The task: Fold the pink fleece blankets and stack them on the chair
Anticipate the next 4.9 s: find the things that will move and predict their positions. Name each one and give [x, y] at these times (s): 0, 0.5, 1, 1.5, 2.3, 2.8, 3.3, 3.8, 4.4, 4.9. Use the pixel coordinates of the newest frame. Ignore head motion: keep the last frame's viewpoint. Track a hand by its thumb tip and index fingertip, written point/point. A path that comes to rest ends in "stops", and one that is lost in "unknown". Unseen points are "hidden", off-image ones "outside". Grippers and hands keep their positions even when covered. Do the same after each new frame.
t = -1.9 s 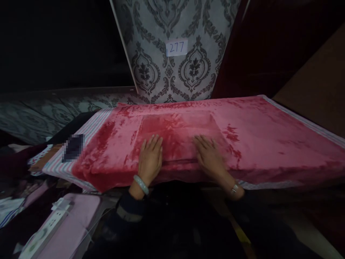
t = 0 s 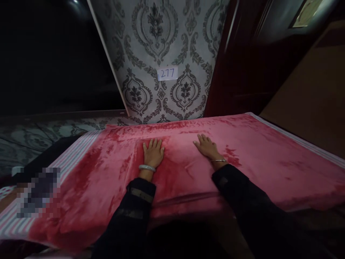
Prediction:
left hand: [162, 148]/[161, 141] [176, 162]/[173, 151] [177, 183]/[171, 166] [170, 190]/[168, 173] [149, 146]/[148, 142] [148, 146]/[149, 143] [150, 167]/[151, 157] [151, 169]/[150, 159] [182, 218]/[178, 191] [187, 197]/[185, 176]
right hand: [195, 141]/[198, 136] [170, 169]/[167, 156] [200, 168]/[201, 156] [213, 160]/[215, 148] [164, 144]/[167, 139] [200, 140]/[204, 135] [154, 175]/[151, 162] [206, 173]/[209, 160] [213, 179]/[212, 165] [201, 183]/[197, 170]

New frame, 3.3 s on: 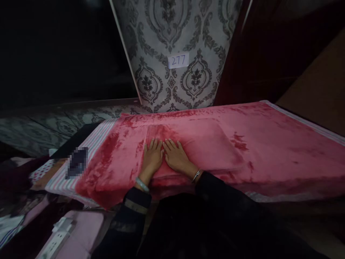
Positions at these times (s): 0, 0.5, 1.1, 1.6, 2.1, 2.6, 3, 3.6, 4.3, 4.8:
small pink fleece blanket: [189, 145] [189, 145] [189, 145] [189, 145] [189, 145] [189, 145] [189, 145] [186, 147] [199, 143] [187, 154]
left hand: [161, 147]/[161, 140] [162, 149]/[161, 141] [188, 186]/[186, 166] [193, 172]/[191, 155] [188, 155]/[187, 150] [167, 131]/[163, 126] [168, 154]/[168, 142] [145, 168]/[153, 158] [140, 102]/[139, 98] [156, 127]/[152, 127]
right hand: [164, 153]/[161, 143] [212, 154]/[215, 144] [217, 158]/[218, 148] [206, 162]/[203, 151] [209, 165]/[204, 154] [208, 164]/[203, 153] [218, 168]/[214, 155] [232, 162]/[220, 151] [245, 93]/[245, 89] [211, 122]/[211, 124]

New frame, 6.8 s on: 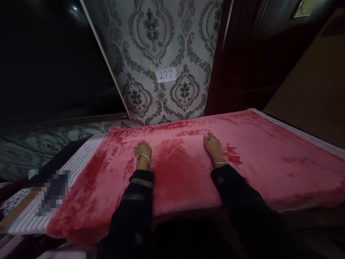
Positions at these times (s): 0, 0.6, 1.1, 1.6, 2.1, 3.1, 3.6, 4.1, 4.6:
small pink fleece blanket: [178, 171] [176, 171] [180, 154] [190, 171] [190, 178] [184, 174] [180, 167] [182, 164] [182, 165]
right hand: [205, 137]/[207, 134] [205, 135]/[206, 137] [219, 108]/[220, 107] [244, 170]/[244, 164] [251, 179]/[245, 174] [225, 158]/[224, 159] [221, 148]/[218, 136] [234, 162]/[233, 160] [229, 179]/[223, 180]

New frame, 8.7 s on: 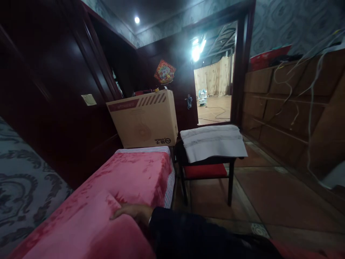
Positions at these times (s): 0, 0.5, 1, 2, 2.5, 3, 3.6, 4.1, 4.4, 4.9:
small pink fleece blanket: [92, 234] [171, 162] [219, 130] [218, 135] [217, 138] stops
right hand: [108, 220]/[110, 221] [198, 129]/[191, 129] [234, 118]/[232, 120] unknown

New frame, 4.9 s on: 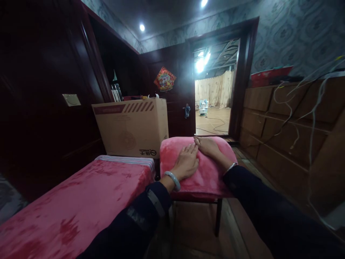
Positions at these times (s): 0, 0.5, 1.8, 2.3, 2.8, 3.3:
left hand: [196, 159]/[198, 146] [184, 147]/[183, 141] [168, 145]/[164, 138] [192, 156]/[185, 143] [189, 165]/[188, 148] outside
right hand: [195, 139]/[194, 140] [178, 139]/[179, 142] [212, 137]/[213, 135] [196, 143]/[196, 140] [215, 145]/[216, 138] [168, 232]/[157, 219]

